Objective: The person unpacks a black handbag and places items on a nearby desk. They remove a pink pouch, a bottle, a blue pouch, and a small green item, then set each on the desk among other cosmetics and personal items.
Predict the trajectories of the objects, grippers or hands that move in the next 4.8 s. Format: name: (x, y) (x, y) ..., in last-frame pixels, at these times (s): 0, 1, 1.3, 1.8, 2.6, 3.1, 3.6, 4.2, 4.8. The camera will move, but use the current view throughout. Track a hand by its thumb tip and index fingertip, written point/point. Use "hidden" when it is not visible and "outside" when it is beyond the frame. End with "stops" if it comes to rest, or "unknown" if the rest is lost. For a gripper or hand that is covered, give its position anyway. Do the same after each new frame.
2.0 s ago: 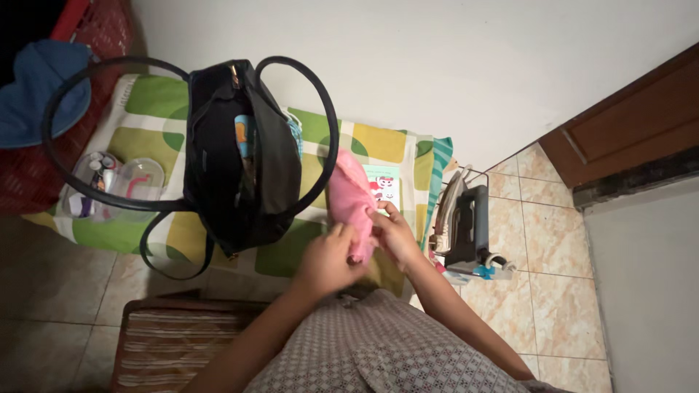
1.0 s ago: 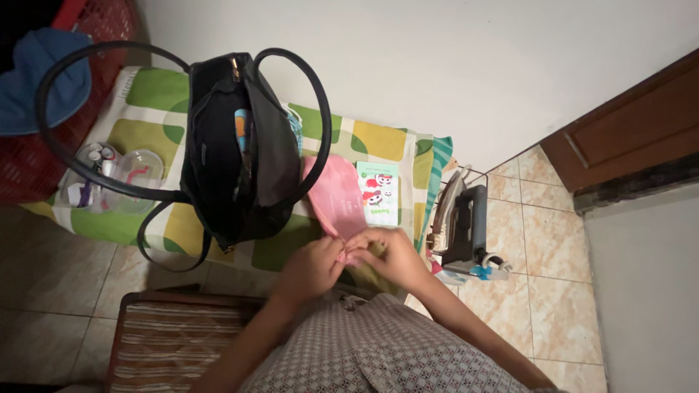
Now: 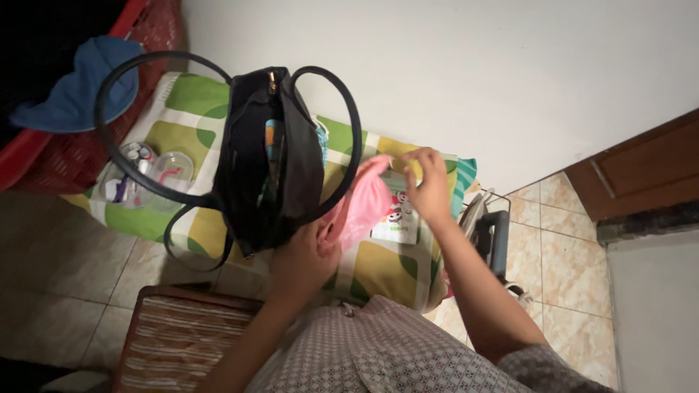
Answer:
pink zip pouch: (358, 210) (359, 228) (352, 227) (349, 224) (348, 224) (360, 229) (362, 229) (357, 223) (346, 224)
green and white panda packet: (400, 216) (400, 216) (405, 195) (398, 204) (349, 226) (362, 226) (379, 220) hidden hidden
left hand: (336, 243)/(323, 221) (334, 256)/(318, 250) (323, 250)/(315, 227) (328, 245)/(321, 229) (308, 225)/(314, 224) (319, 223)/(321, 225) (313, 235)/(309, 228) (417, 207)/(416, 203) (401, 213)/(402, 208)
right hand: (407, 173)/(405, 162) (401, 222)/(397, 234) (392, 215)/(426, 201) (379, 224)/(409, 208) (366, 224)/(350, 212) (383, 253)/(379, 196) (416, 201)/(410, 195) (417, 211)/(427, 195) (416, 213)/(414, 211)

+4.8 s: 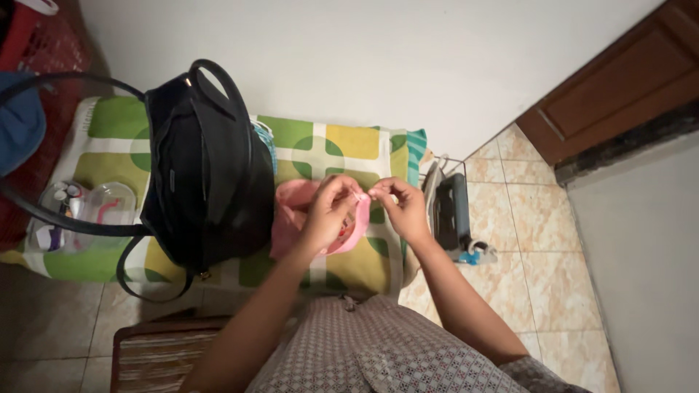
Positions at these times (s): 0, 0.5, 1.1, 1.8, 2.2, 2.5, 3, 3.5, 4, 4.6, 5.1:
pink zip pouch: (306, 218) (301, 220) (537, 312) outside outside outside outside outside outside outside outside
left hand: (357, 195)/(356, 191) (371, 217)/(362, 208) (537, 276)/(537, 278) outside outside outside (674, 72)/(666, 67) (598, 10)/(599, 8) outside outside outside
right hand: (373, 193)/(371, 191) (377, 214)/(379, 207) (538, 274)/(544, 270) outside outside outside outside outside outside outside outside

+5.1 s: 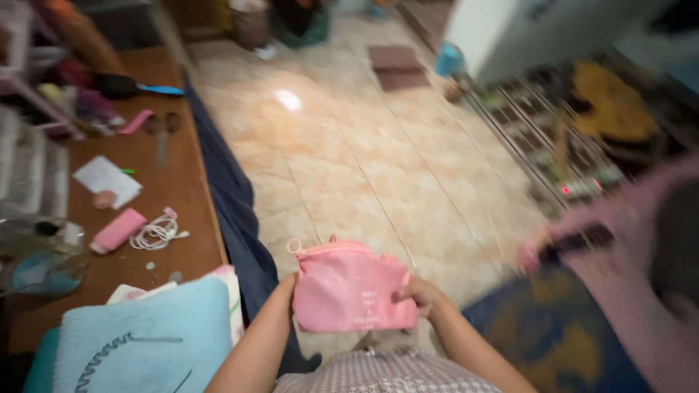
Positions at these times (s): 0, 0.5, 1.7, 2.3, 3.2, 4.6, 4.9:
pink zip pouch: (352, 289) (315, 174) (56, 162) (56, 158) (56, 151) hidden hidden
left hand: (310, 249)/(346, 267) (257, 173)/(287, 164) (70, 187)/(66, 192) (49, 187)/(57, 203) (118, 147)/(89, 154) outside outside
right hand: (395, 298)/(373, 280) (346, 172)/(335, 178) (69, 140)/(60, 136) (75, 151)/(47, 123) (134, 167)/(95, 156) outside outside

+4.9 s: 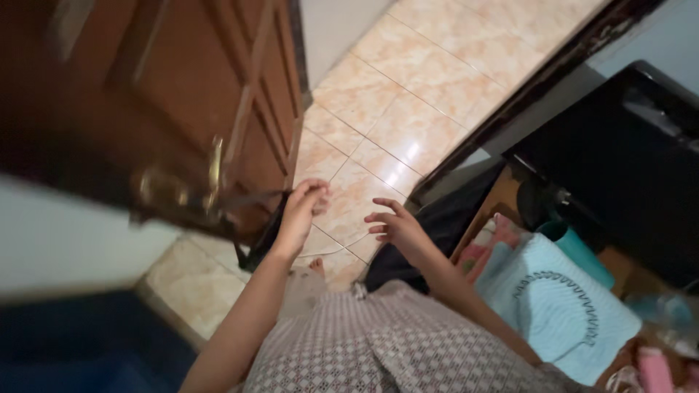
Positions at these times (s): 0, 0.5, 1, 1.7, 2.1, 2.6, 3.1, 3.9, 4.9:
left hand: (321, 190)/(326, 187) (373, 45)/(376, 44) outside outside outside outside outside outside outside
right hand: (376, 214)/(373, 200) (393, 127)/(395, 122) outside outside outside outside outside outside outside

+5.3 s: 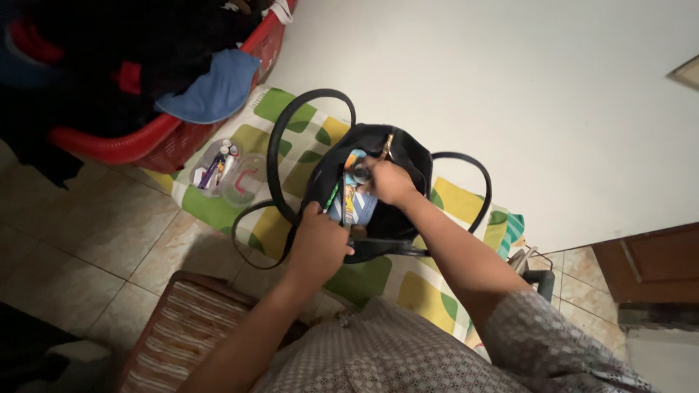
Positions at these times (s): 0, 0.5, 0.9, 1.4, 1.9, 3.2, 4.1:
glass perfume bottle with cream label: (363, 172) (404, 210) (386, 220) (381, 206) (396, 207) (485, 283) outside
black perfume cap: (384, 176) (410, 150) (375, 162) (326, 172) (325, 173) (478, 216) outside
left hand: (351, 253)/(339, 243) (367, 186)/(358, 171) (378, 151)/(390, 161) (312, 163)/(330, 164) (311, 167)/(332, 167) (487, 220)/(490, 208) outside
right hand: (363, 192)/(365, 168) (414, 192)/(385, 193) (374, 211)/(365, 204) (382, 189)/(373, 176) (390, 193)/(410, 143) (465, 271)/(500, 215) outside

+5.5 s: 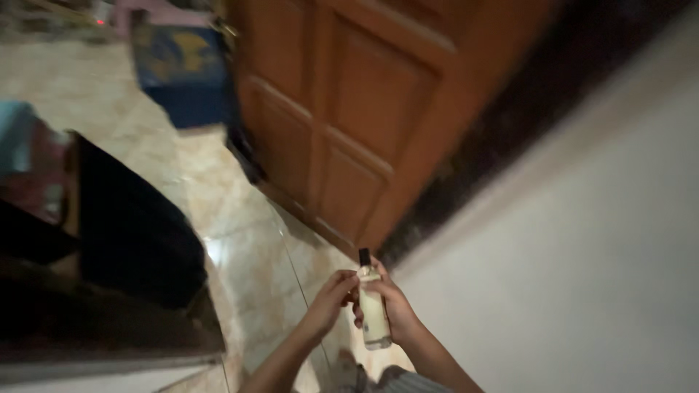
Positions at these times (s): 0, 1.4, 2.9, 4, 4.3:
glass perfume bottle with cream label: (374, 311) outside outside outside outside
black perfume cap: (365, 257) outside outside outside outside
left hand: (352, 275)/(360, 275) outside/(30, 7) outside outside outside
right hand: (369, 284)/(367, 257) outside outside outside outside

